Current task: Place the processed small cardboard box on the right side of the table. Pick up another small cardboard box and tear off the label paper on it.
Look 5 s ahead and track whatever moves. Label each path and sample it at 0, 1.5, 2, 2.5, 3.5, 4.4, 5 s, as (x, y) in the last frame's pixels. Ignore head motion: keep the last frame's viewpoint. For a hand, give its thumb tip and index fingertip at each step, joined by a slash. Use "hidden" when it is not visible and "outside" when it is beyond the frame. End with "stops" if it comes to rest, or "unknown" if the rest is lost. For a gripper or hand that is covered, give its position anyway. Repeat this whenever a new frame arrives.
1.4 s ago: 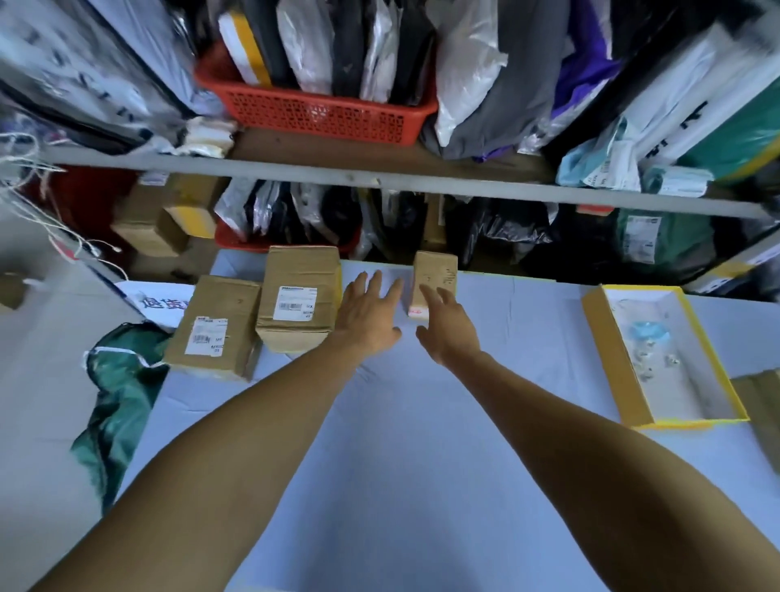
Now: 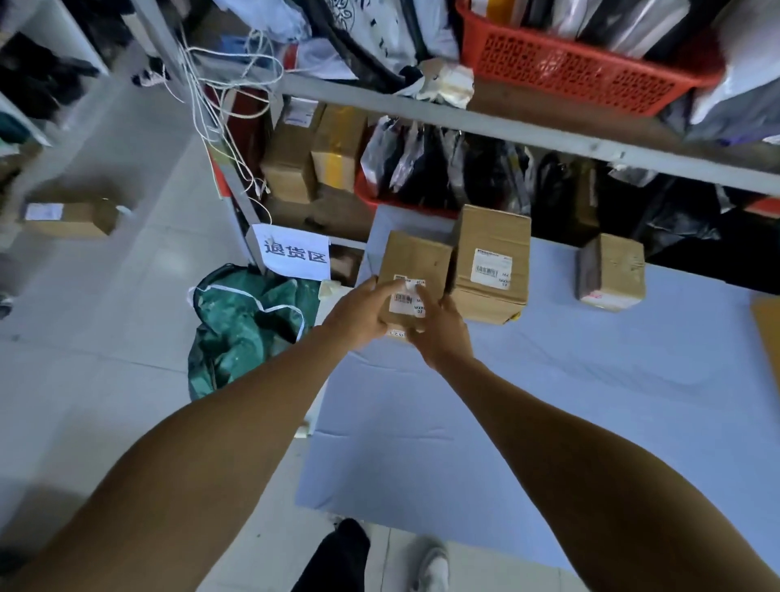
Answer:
brown cardboard box: (411, 283) (553, 433) stops
white barcode label: (408, 297) (553, 458) stops
left hand: (384, 331)/(403, 282) (542, 476)/(537, 417) (539, 474)/(537, 416) (539, 474)/(537, 417) (570, 474)/(561, 424) (562, 468)/(568, 437) (562, 464)/(570, 438)
right hand: (408, 328)/(419, 285) (573, 458)/(565, 438) (573, 460)/(561, 439) (575, 460)/(564, 438) (571, 459)/(587, 425) (574, 459)/(583, 429) (572, 457)/(575, 429)

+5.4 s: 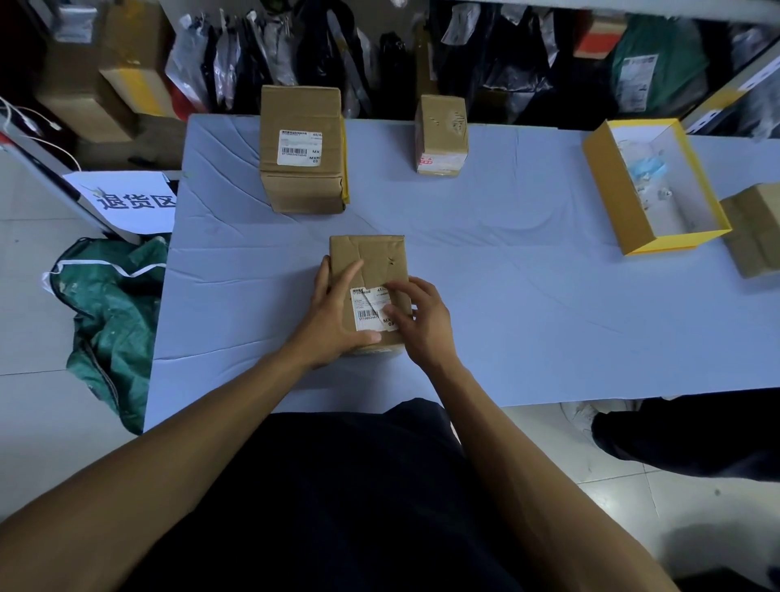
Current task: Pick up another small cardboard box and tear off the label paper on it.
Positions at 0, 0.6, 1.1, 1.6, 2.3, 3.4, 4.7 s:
left hand: (379, 335)/(363, 262) (380, 334)/(340, 255) (382, 336)/(342, 257) stops
right hand: (390, 307)/(386, 285) (394, 307)/(385, 289) (390, 318)/(379, 314) (395, 312)/(380, 291) (399, 317)/(383, 314) (380, 291)/(382, 293) (383, 292)/(382, 294)

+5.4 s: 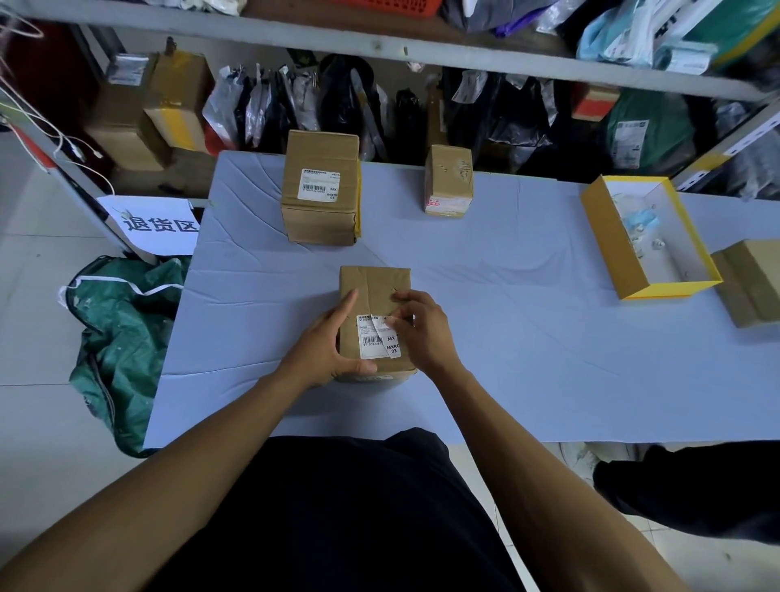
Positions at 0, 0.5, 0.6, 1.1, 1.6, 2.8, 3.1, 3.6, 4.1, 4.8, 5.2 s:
left hand: (378, 368)/(355, 287) (378, 369)/(355, 287) (378, 369)/(355, 287) (379, 370)/(355, 287) (377, 369)/(355, 287) (370, 353)/(353, 286) (370, 353)/(353, 286) (373, 367)/(353, 288) (373, 374)/(351, 287) stops

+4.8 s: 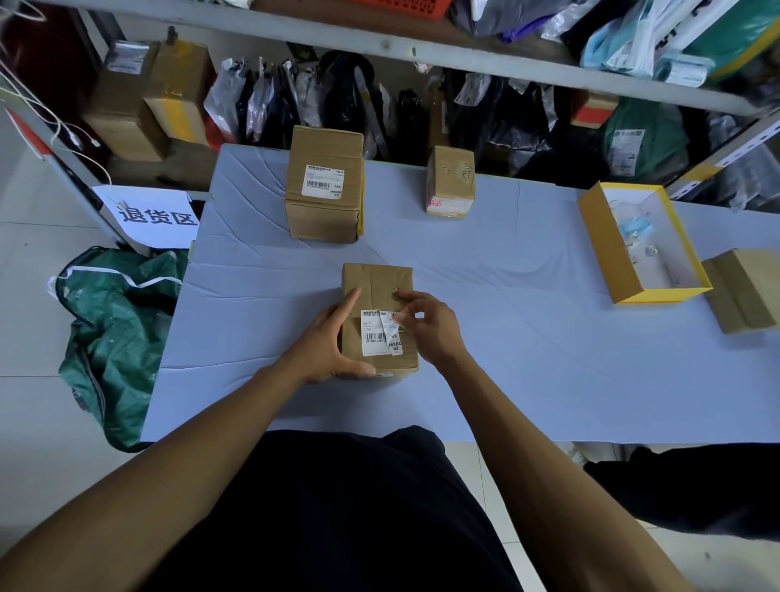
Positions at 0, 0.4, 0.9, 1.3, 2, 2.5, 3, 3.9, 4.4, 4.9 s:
white barcode label: (381, 332) (382, 332) (383, 332) (385, 332) (397, 276) (396, 249) (386, 240) (411, 250) (400, 249) (400, 241)
left hand: (377, 372)/(357, 286) (376, 371)/(356, 286) (377, 371)/(356, 286) (377, 372)/(357, 286) (379, 370)/(350, 278) (375, 365)/(350, 261) (376, 329)/(353, 255) (389, 335)/(367, 257) (385, 331)/(370, 258) (353, 246)/(362, 260)
right hand: (397, 316)/(402, 323) (399, 316)/(402, 323) (399, 316)/(400, 324) (400, 315)/(401, 325) (416, 278)/(417, 281) (368, 356)/(405, 271) (357, 309)/(396, 247) (386, 330)/(418, 261) (385, 334)/(410, 259) (396, 263)/(409, 239)

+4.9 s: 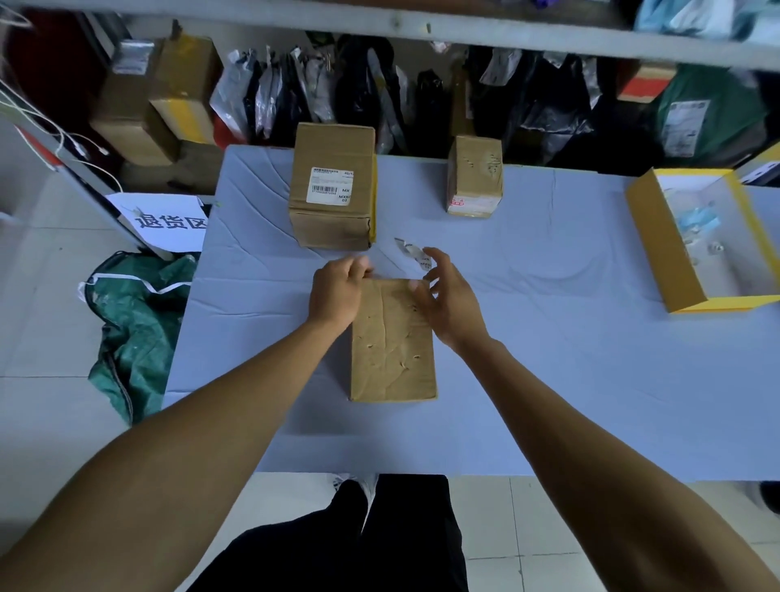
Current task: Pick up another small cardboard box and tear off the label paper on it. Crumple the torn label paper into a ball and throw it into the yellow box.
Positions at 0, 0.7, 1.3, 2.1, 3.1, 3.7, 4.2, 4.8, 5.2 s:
white barcode label: (414, 254) (408, 268) (413, 322) (395, 340) (375, 328) (392, 329) (378, 330) (379, 335) (360, 323)
left hand: (362, 260)/(372, 274) (398, 266)/(401, 262) (400, 322)/(397, 315) (406, 362)/(396, 345) (366, 353)/(370, 347) (392, 373)/(383, 353) (376, 369)/(366, 339) (379, 376)/(358, 371) (359, 364)/(346, 346)
right hand: (409, 279)/(425, 250) (445, 253)/(446, 269) (456, 314)/(468, 324) (409, 343)/(413, 349) (405, 363)/(393, 348) (407, 353)/(403, 339) (393, 373)/(384, 343) (382, 362)/(379, 362) (369, 371)/(349, 344)

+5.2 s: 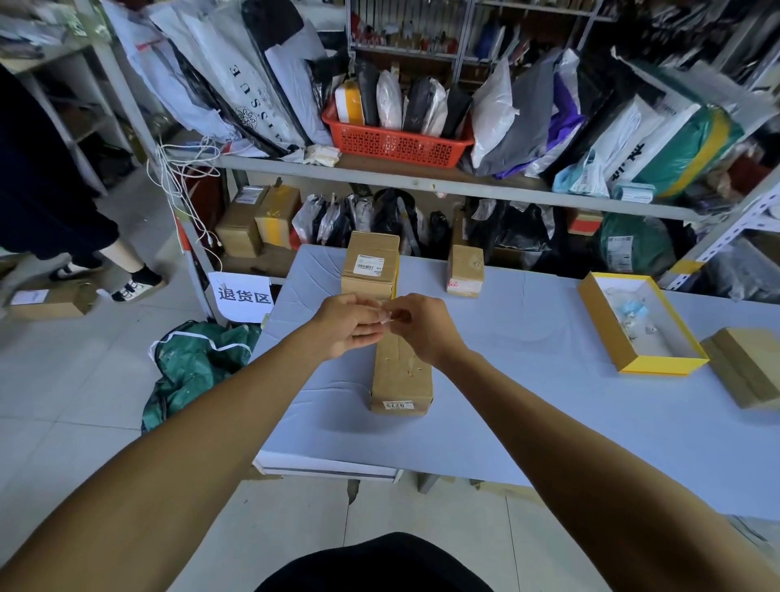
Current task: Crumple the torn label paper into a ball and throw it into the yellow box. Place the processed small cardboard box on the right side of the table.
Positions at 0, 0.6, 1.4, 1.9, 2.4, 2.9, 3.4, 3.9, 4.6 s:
white barcode label: (386, 317) hidden hidden hidden hidden hidden (654, 325) (654, 325) hidden
left hand: (387, 319)/(381, 309) (401, 323)/(399, 319) (383, 314)/(384, 316) (398, 286)/(402, 293) (535, 283)/(539, 288) (677, 305)/(668, 307) (667, 297)/(679, 302) (666, 294)/(673, 297) (598, 308)/(584, 282)
right hand: (392, 323)/(382, 310) (410, 319)/(413, 321) (433, 319)/(425, 307) (445, 292)/(441, 288) (586, 306)/(581, 305) (712, 325)/(701, 324) (715, 318)/(708, 320) (712, 318)/(703, 319) (624, 304)/(617, 304)

